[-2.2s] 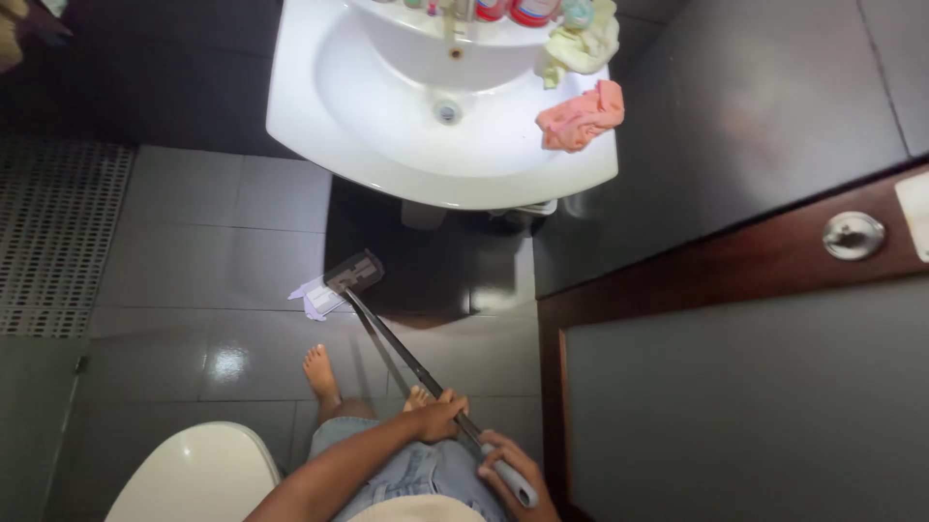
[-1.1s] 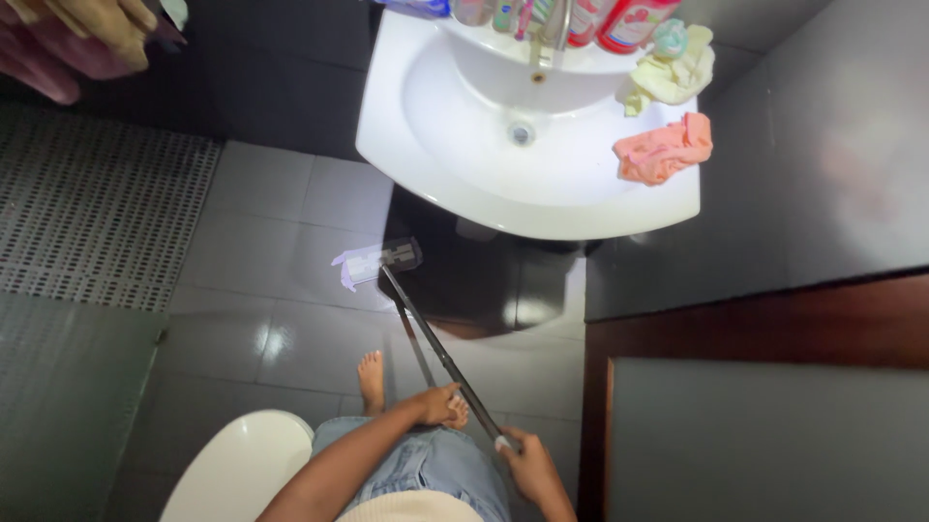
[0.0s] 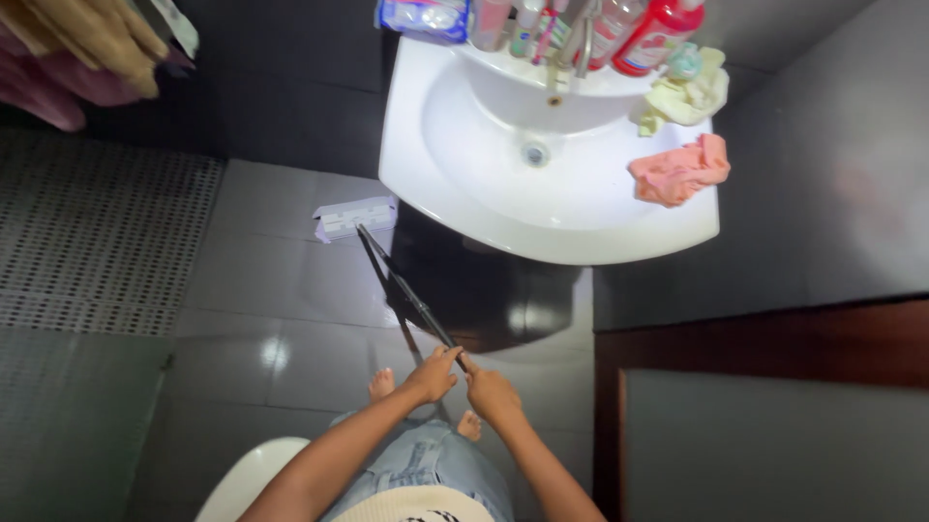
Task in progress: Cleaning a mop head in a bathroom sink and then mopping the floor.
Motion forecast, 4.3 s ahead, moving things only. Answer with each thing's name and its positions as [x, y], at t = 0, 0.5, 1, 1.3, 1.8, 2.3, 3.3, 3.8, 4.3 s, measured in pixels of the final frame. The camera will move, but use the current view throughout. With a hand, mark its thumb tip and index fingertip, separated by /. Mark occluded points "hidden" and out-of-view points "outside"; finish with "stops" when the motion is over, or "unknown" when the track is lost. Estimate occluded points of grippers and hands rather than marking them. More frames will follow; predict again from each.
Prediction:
flat mop with metal handle: [359, 220] [421, 321] [436, 339] [423, 286] [380, 222] [371, 208] [440, 317] [452, 343] [404, 324]
lavender mop cloth: [337, 223] [383, 333] [404, 347] [389, 287] [352, 222] [343, 208] [414, 329] [426, 357] [379, 339]
left hand: [456, 379]/[459, 346] [534, 483]/[543, 475] [522, 486]/[519, 480] [517, 454]/[521, 426] [473, 379]/[486, 348] [425, 351]/[434, 341] [574, 443]/[565, 431] [597, 453]/[587, 445] [495, 373]/[495, 390]
right hand: [469, 378]/[464, 356] outside/[583, 505] outside [547, 490]/[536, 447] [495, 388]/[488, 348] [447, 367]/[433, 337] [631, 486]/[612, 442] [659, 493]/[652, 462] [607, 445]/[594, 414]

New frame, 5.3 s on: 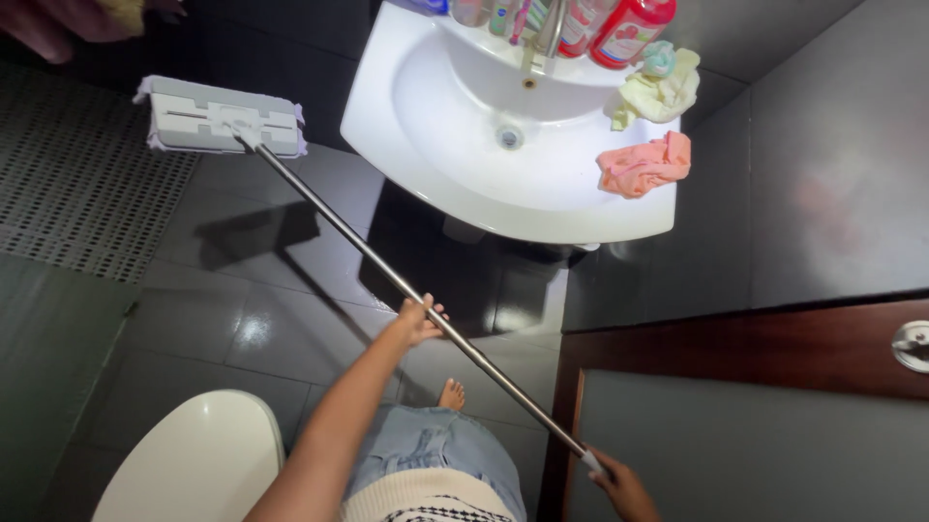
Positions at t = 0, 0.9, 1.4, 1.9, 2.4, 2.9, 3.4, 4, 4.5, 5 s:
flat mop with metal handle: [229, 120] [329, 227] [279, 147] [311, 94] [489, 97] [560, 124] [555, 137] [555, 132] [550, 133] [565, 124]
lavender mop cloth: [218, 101] [299, 215] [244, 111] [214, 60] [428, 52] [497, 101] [495, 88] [557, 123] [569, 121] [590, 115]
left hand: [431, 294]/[428, 299] [452, 348]/[456, 346] [358, 217]/[369, 223] [405, 217]/[409, 218] [521, 235]/[526, 236] [557, 147]/[556, 146] [563, 89]/[569, 94] [530, 137]/[536, 111] [528, 134]/[531, 109] [550, 135]/[547, 121]
right hand: [584, 470]/[582, 442] [435, 328]/[433, 332] [468, 374]/[466, 346] [488, 374]/[488, 346] [514, 198]/[528, 182] [541, 196]/[555, 177] [538, 186]/[549, 174] [531, 157]/[541, 157] [536, 134]/[543, 167] [562, 119]/[551, 134]

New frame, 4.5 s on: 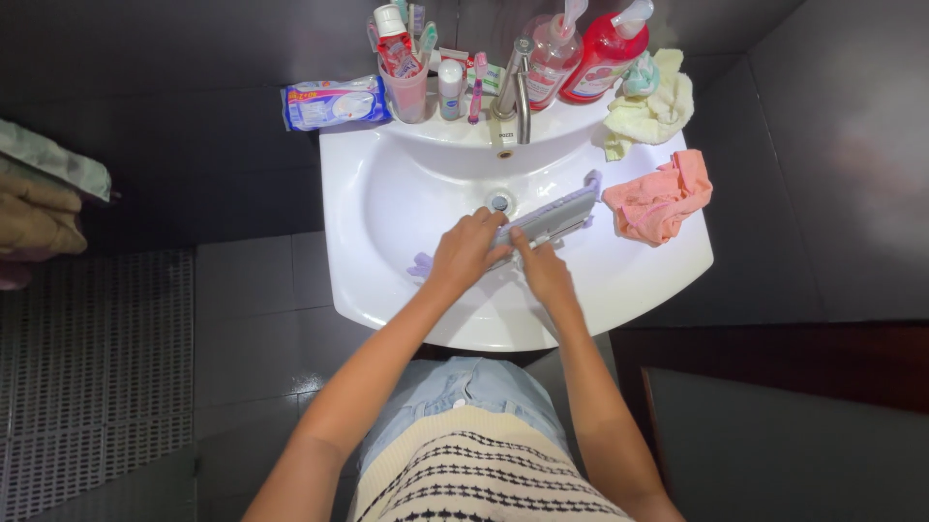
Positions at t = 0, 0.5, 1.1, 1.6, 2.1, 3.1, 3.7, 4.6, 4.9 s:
flat mop with metal handle: [531, 231] [545, 225] [566, 239] [561, 243] [559, 236] [548, 246] [548, 245] [574, 237] [580, 236]
lavender mop cloth: [549, 212] [571, 207] [585, 216] [577, 219] [578, 214] [529, 221] [497, 266] [526, 261] [525, 249]
left hand: [509, 254]/[504, 225] [534, 250]/[525, 228] [542, 248]/[555, 225] [539, 259]/[544, 233] [544, 246]/[546, 233] [509, 209]/[513, 213] [531, 244]/[538, 236] [501, 282]/[530, 226] [514, 304]/[548, 254]
right hand: [515, 233]/[533, 251] [541, 224]/[533, 227] [559, 242]/[551, 230] [555, 250]/[548, 235] [549, 243]/[566, 216] [555, 245]/[557, 221] [564, 237]/[571, 217] [607, 207]/[567, 209] [592, 220]/[562, 219]

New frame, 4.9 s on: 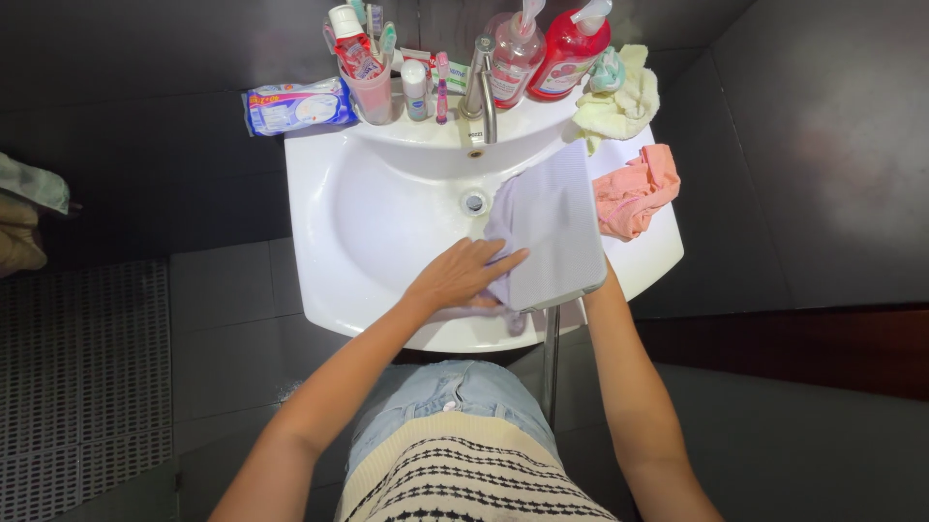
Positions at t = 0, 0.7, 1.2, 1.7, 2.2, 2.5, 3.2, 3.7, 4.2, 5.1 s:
flat mop with metal handle: [555, 232] [591, 220] [573, 235] [543, 248] [545, 251] [545, 257] [548, 254] [556, 249] [576, 219] [589, 231]
lavender mop cloth: [499, 246] [519, 276] [534, 252] [536, 226] [546, 222] [550, 224] [550, 227] [539, 236] [490, 214] [483, 273]
left hand: [491, 303]/[522, 251] [559, 266]/[550, 232] [543, 261]/[541, 221] [548, 189]/[544, 186] [526, 240]/[524, 210] [535, 243]/[534, 220] [543, 258]/[536, 220] [534, 251]/[525, 215] [471, 197]/[470, 184] [552, 292]/[549, 249]
right hand: [567, 215]/[538, 217] [579, 240]/[565, 239] [561, 241]/[551, 245] [532, 247]/[572, 209] [536, 249]/[584, 211] [540, 238]/[561, 216] [550, 242]/[561, 212] [557, 243]/[563, 209] [567, 230]/[603, 195] [579, 251]/[627, 199]

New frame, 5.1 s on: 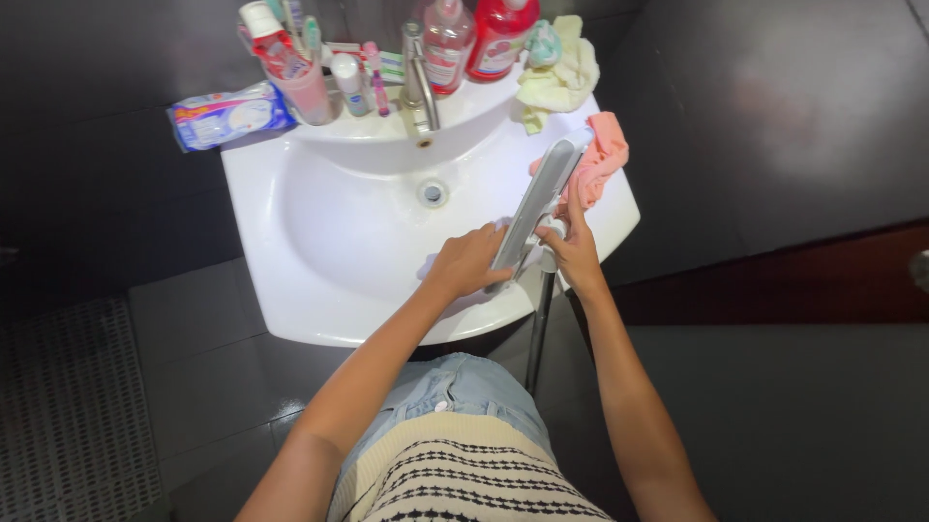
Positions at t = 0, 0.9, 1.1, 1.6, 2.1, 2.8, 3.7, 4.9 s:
flat mop with metal handle: [539, 212] [582, 243] [580, 245] [582, 248] [583, 273] [580, 266] [524, 253] [524, 253]
lavender mop cloth: [443, 267] [520, 240] [520, 240] [519, 240] [514, 246] [484, 269] [421, 215] [412, 194]
left hand: [513, 277]/[505, 235] [534, 278]/[559, 237] [538, 280]/[558, 240] [530, 282]/[534, 251] [523, 289]/[527, 259] [554, 294]/[530, 281] [445, 209]/[443, 210] [420, 156]/[423, 166]
right hand: [533, 233]/[573, 177] [566, 303]/[575, 286] [575, 299]/[582, 280] [573, 301]/[587, 282] [562, 306]/[582, 286] [558, 309]/[567, 292] [521, 157]/[519, 144] [430, 87]/[429, 86]

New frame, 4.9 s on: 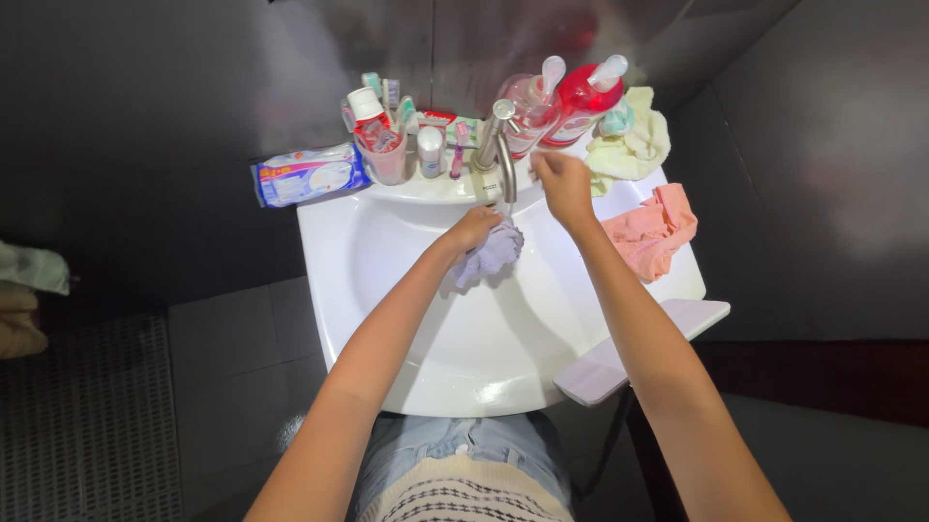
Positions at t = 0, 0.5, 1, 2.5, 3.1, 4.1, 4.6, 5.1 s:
left hand: [503, 217]/[502, 225] [497, 240]/[489, 202] [500, 244]/[503, 246] [485, 235]/[482, 248] [508, 214]/[497, 213] [486, 223]/[484, 227] [482, 221]/[484, 233] [487, 247]/[484, 248]
right hand: [532, 159]/[529, 157] [517, 230]/[512, 225] [525, 226]/[504, 215] [517, 211]/[512, 227] [511, 216]/[498, 226] [500, 222]/[491, 229] [495, 231]/[481, 237] [512, 259]/[505, 251]

